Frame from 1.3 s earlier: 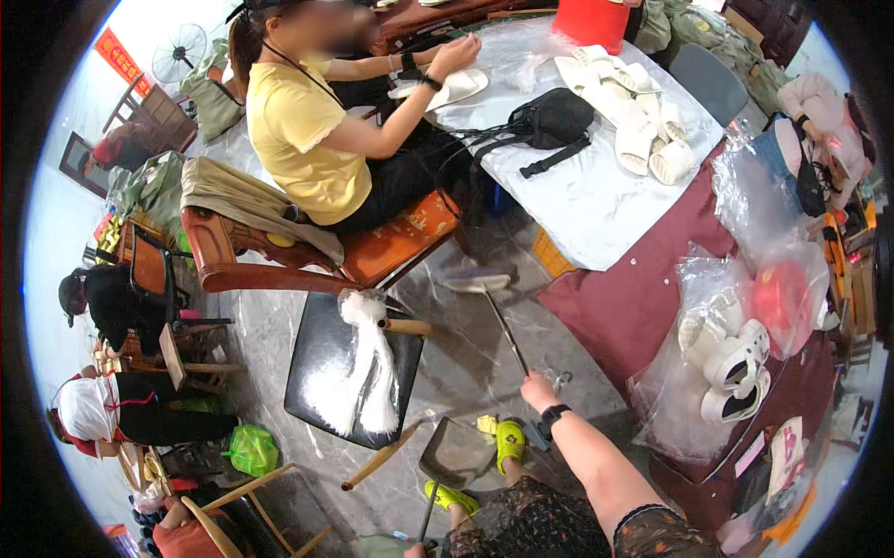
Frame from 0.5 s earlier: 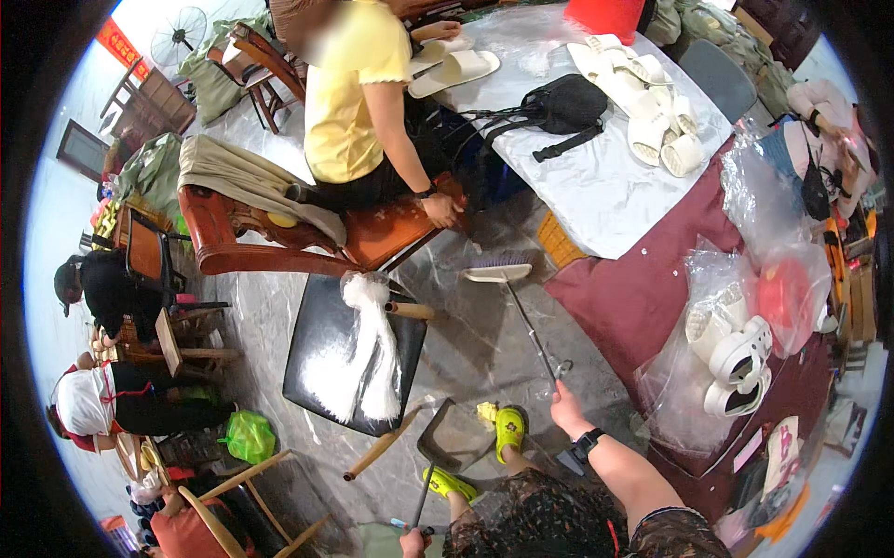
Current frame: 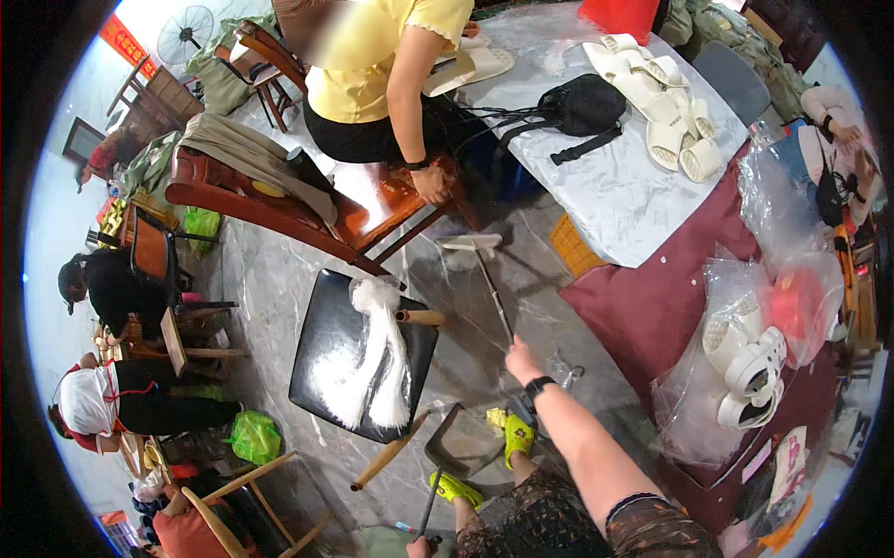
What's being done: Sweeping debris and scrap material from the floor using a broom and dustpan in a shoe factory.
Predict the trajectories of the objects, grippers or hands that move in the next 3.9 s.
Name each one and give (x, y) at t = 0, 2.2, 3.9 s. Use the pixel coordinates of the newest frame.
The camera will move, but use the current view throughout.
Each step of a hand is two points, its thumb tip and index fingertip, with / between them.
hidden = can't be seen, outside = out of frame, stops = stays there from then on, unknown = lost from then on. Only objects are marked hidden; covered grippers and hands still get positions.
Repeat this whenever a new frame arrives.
long-handled broom with white head: (486, 273) (577, 461) (461, 481)
gray long-handled dustpan: (462, 441) (453, 484) (414, 472)
crumpled yellow scrap: (496, 417) (496, 417) (461, 430)
clear plastic scrap: (570, 374) (570, 374) (423, 468)
left hand: (427, 536)/(431, 542) (403, 512)/(404, 517) (353, 519)/(353, 524)
right hand: (511, 353)/(515, 337) (534, 520)/(537, 514) (427, 551)/(440, 542)

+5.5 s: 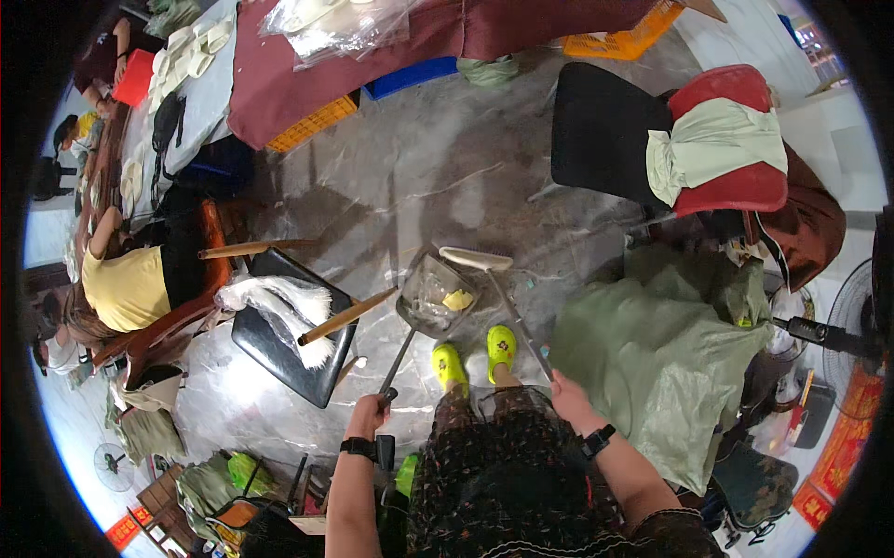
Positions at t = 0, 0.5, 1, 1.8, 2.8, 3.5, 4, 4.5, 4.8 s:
long-handled broom with white head: (496, 285) (551, 293) (394, 346) (522, 381) (462, 343) (435, 392) (504, 398) (416, 411) (394, 430)
gray long-handled dustpan: (436, 299) (422, 321) (400, 324) (464, 360) (432, 372) (424, 377) (408, 389) (396, 393) (372, 410)
crumpled yellow scrap: (457, 299) (435, 346) (396, 363) (474, 419) (460, 475) (460, 475) (460, 475) hidden hidden
clear plastic scrap: (432, 306) (425, 310) (438, 325) (458, 348) hidden hidden (429, 380) hidden hidden
left hand: (383, 396)/(385, 400) (373, 377)/(367, 381) (351, 377)/(349, 382) (411, 403)/(404, 393) (411, 448)/(410, 450) (388, 436)/(393, 435) (362, 443)/(357, 441) (366, 446)/(372, 447) (373, 452)/(378, 449)
right hand: (555, 381)/(557, 369) (555, 376)/(558, 371) (396, 455)/(404, 444) (488, 455)/(488, 449) (503, 439)/(506, 424) (452, 481)/(457, 471) (494, 497)/(502, 485) (417, 490)/(419, 483) (435, 495)/(434, 487)

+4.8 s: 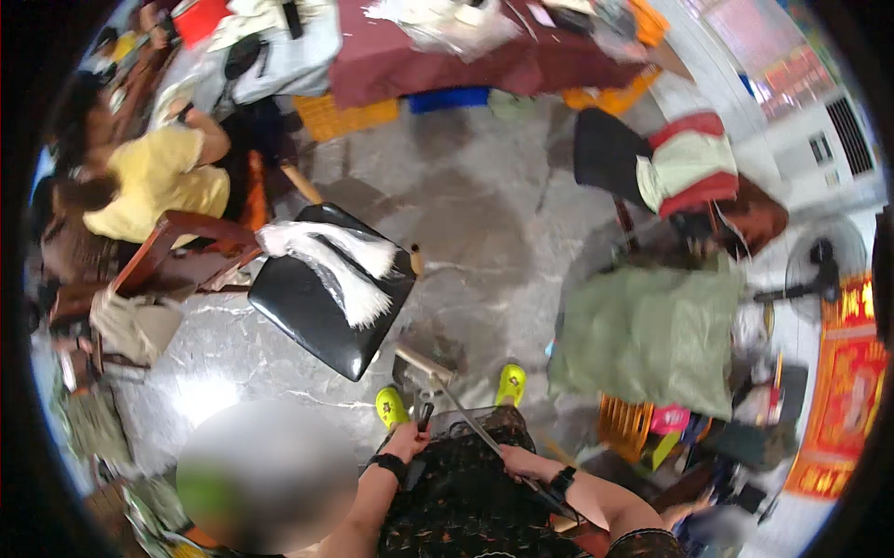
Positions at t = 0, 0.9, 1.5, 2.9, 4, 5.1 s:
long-handled broom with white head: (446, 391) (474, 322) (479, 387) (432, 339) (456, 447) (448, 439)
gray long-handled dustpan: (418, 374) (462, 379) (458, 409) (443, 408) (423, 440) (425, 452)
crumpled yellow scrap: hidden (475, 374) (460, 423) (449, 427) hidden (425, 475)
clear plastic scrap: hidden (469, 396) (465, 420) (452, 421) (445, 450) (435, 462)
small white scrap: (368, 355) (368, 355) (368, 355) (423, 356) hidden (425, 410)
left hand: (417, 424)/(421, 420) (505, 430)/(507, 425) (506, 445)/(505, 441) (493, 462)/(493, 461) (505, 481)/(508, 478) (463, 472)/(467, 468)
right hand: (498, 457)/(492, 451) (565, 340)/(556, 330) (581, 363)/(565, 356) (524, 338)/(511, 332) (545, 425)/(535, 418) (519, 437)/(520, 440)

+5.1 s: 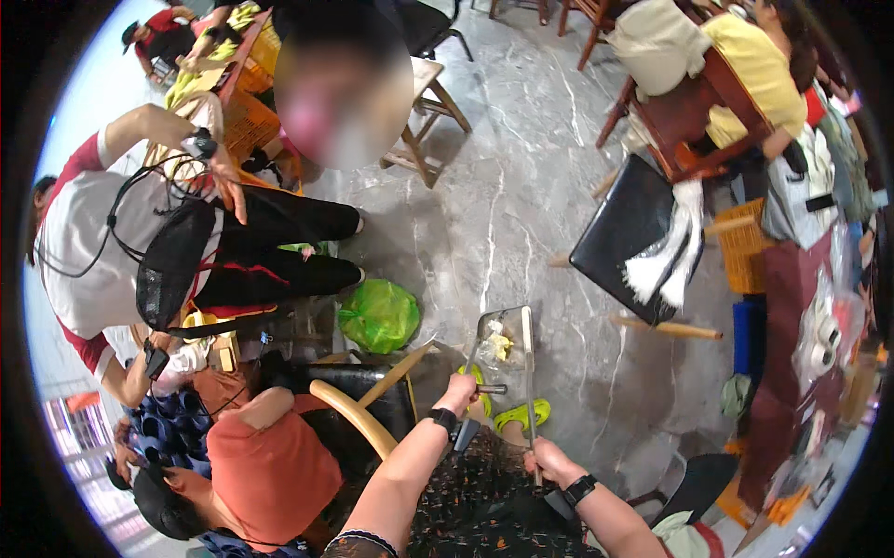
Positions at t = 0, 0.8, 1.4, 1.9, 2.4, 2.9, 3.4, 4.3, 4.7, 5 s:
long-handled broom with white head: (529, 370) (455, 252) (422, 181) (375, 150) (322, 136) (346, 126) (361, 123) (358, 127) (371, 120) (380, 124)
gray long-handled dustpan: (501, 339) (422, 260) (417, 224) (405, 206) (391, 204) (373, 196) (370, 183) (327, 212) (342, 205) (359, 209)
crumpled yellow scrap: (500, 345) (421, 255) (415, 226) (412, 208) (398, 206) (380, 197) (376, 183) (333, 202) (349, 197) (368, 204)
clear plastic scrap: (487, 349) hidden hidden hidden hidden hidden hidden (340, 217) (349, 215) (362, 225)
left hand: (472, 378)/(478, 385) (437, 329)/(445, 325) (418, 279)/(422, 272) (423, 256)/(425, 249) (413, 249)/(414, 242) (402, 240)/(404, 235) (393, 231)/(393, 224) (364, 236)/(363, 232) (369, 242)/(367, 237) (388, 242)/(387, 236)
right hand: (531, 445)/(528, 446) (541, 316)/(537, 309) (501, 193)/(499, 200) (448, 134)/(446, 144) (386, 118)/(389, 122) (398, 110)/(403, 115) (429, 106)/(436, 114) (415, 116)/(420, 119) (413, 117)/(412, 116) (413, 111)/(414, 107)

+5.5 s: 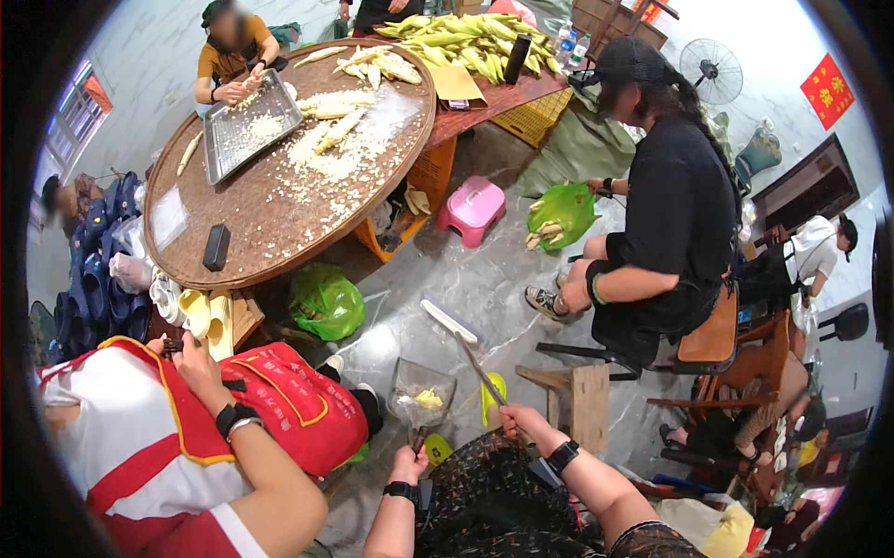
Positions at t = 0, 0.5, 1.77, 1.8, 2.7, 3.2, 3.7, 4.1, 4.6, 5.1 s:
long-handled broom with white head: (468, 353) (462, 254) (472, 254) (471, 249) (392, 292) (425, 310) (393, 344) (482, 333) (511, 212) (515, 275)
gray long-handled dustpan: (420, 393) (430, 361) (428, 354) (430, 353) (414, 378) (412, 389) (426, 396) (443, 392) (460, 364) (454, 347)
crumpled yellow scrap: (429, 400) (436, 367) (435, 359) (436, 357) (421, 384) (420, 394) (431, 403) (449, 399) (466, 370) (460, 354)
small white scrap: hidden (412, 366) (413, 362) (415, 361) (400, 387) (400, 398) (409, 404) (428, 403) (445, 372) (438, 353)
left hand: (412, 450)/(418, 445) (408, 445)/(413, 443) (428, 455)/(432, 453) (429, 455)/(434, 454) (429, 471)/(433, 474) (428, 480)/(432, 481) (435, 497)/(439, 498) (446, 493)/(452, 494) (458, 472)/(465, 464) (447, 454)/(454, 449)
right hand: (504, 410)/(509, 418) (481, 302)/(480, 307) (521, 307)/(521, 298) (522, 305)/(521, 299) (458, 343)/(454, 338) (493, 352)/(491, 341) (463, 352)/(457, 348) (574, 347)/(562, 337) (549, 254)/(546, 249) (547, 342)/(546, 335)

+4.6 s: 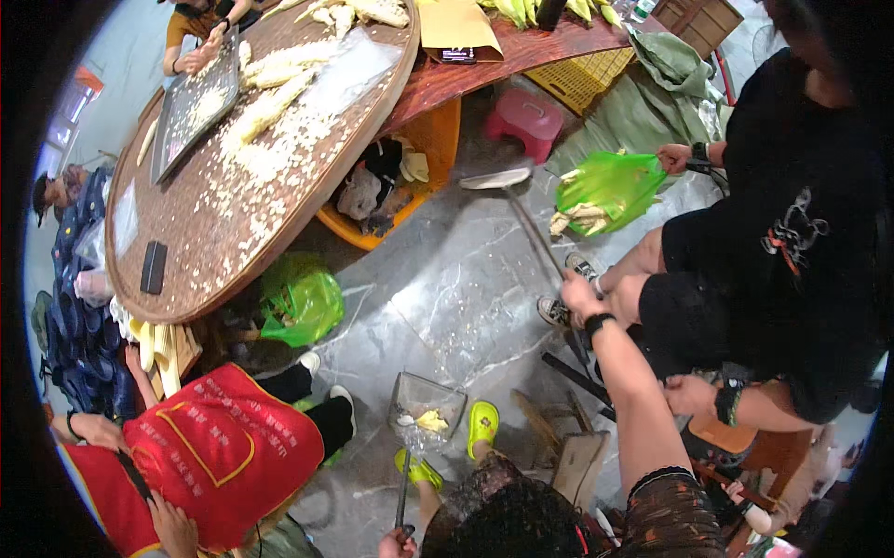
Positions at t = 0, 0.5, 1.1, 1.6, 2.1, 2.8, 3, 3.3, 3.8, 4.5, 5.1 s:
long-handled broom with white head: (521, 212) (515, 300) (590, 237) (601, 224) (543, 284) (502, 288) (470, 356) (478, 426) (523, 400) (481, 396) (497, 424)
gray long-handled dustpan: (425, 412) (420, 390) (421, 366) (431, 348) (458, 346) (405, 375) (396, 398) (395, 441) (400, 469) (377, 476) (401, 467)
crumpled yellow scrap: (432, 420) (426, 400) (425, 374) (439, 356) (462, 355) (410, 385) (402, 407) (402, 451) (401, 479) (379, 484) (406, 476)
clear plastic scrap: hidden hidden (406, 384) (423, 373) (441, 362) hidden hidden hidden hidden hidden hidden
small white scrap: (405, 420) (399, 397) (398, 366) (415, 352) (438, 344) (384, 376) (376, 399) (376, 441) (378, 467) (356, 476) (381, 470)
left hand: (400, 537)/(408, 531) (389, 520)/(397, 517) (368, 479)/(372, 480) (392, 477)/(387, 479) (394, 461)/(389, 462) (336, 476)/(342, 478) (342, 482)/(346, 487) (332, 514)/(337, 517) (327, 534)/(333, 534) (352, 527)/(360, 526) (373, 522)/(380, 519)
right hand: (566, 282)/(563, 272) (540, 399)/(542, 387) (589, 318)/(589, 318) (597, 293)/(598, 291) (557, 388)/(560, 380) (509, 370)/(513, 364) (492, 453)/(499, 439) (510, 520)/(516, 506) (493, 466)/(497, 459) (491, 478)/(496, 466) (511, 506)/(515, 494)

